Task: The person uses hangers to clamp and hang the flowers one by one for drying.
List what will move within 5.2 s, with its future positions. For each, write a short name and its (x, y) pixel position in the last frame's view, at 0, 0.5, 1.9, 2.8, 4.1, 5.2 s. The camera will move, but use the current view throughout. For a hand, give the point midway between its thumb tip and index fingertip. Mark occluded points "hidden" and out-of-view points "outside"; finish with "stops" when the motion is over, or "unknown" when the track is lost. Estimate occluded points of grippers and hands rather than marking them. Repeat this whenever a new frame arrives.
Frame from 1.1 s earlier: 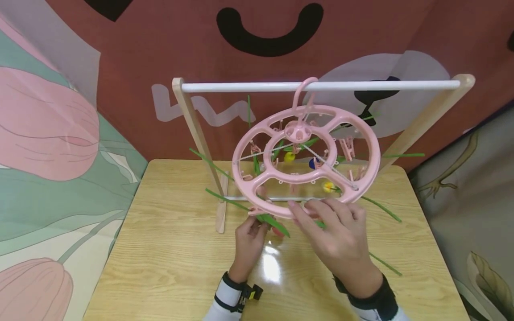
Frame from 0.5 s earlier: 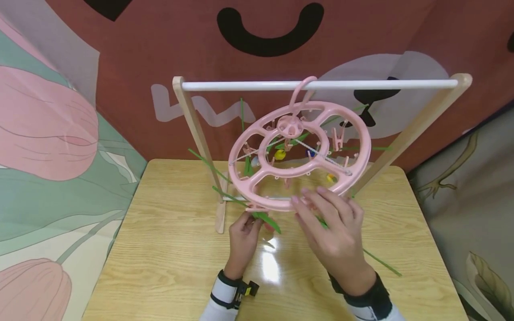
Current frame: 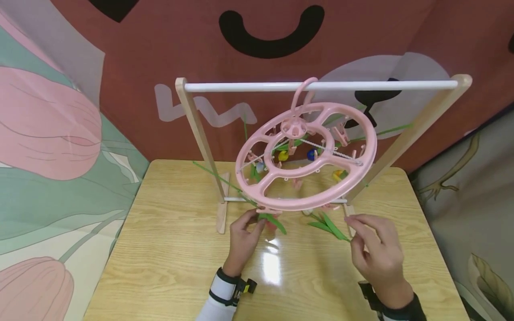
white tulip with green stem: (337, 232) (337, 232) (350, 234) (364, 239) (318, 233) hidden
left hand: (267, 216) (264, 227) (306, 258) (324, 238) (315, 231) unknown
right hand: (357, 224) (363, 228) (369, 243) (354, 237) (328, 198) unknown

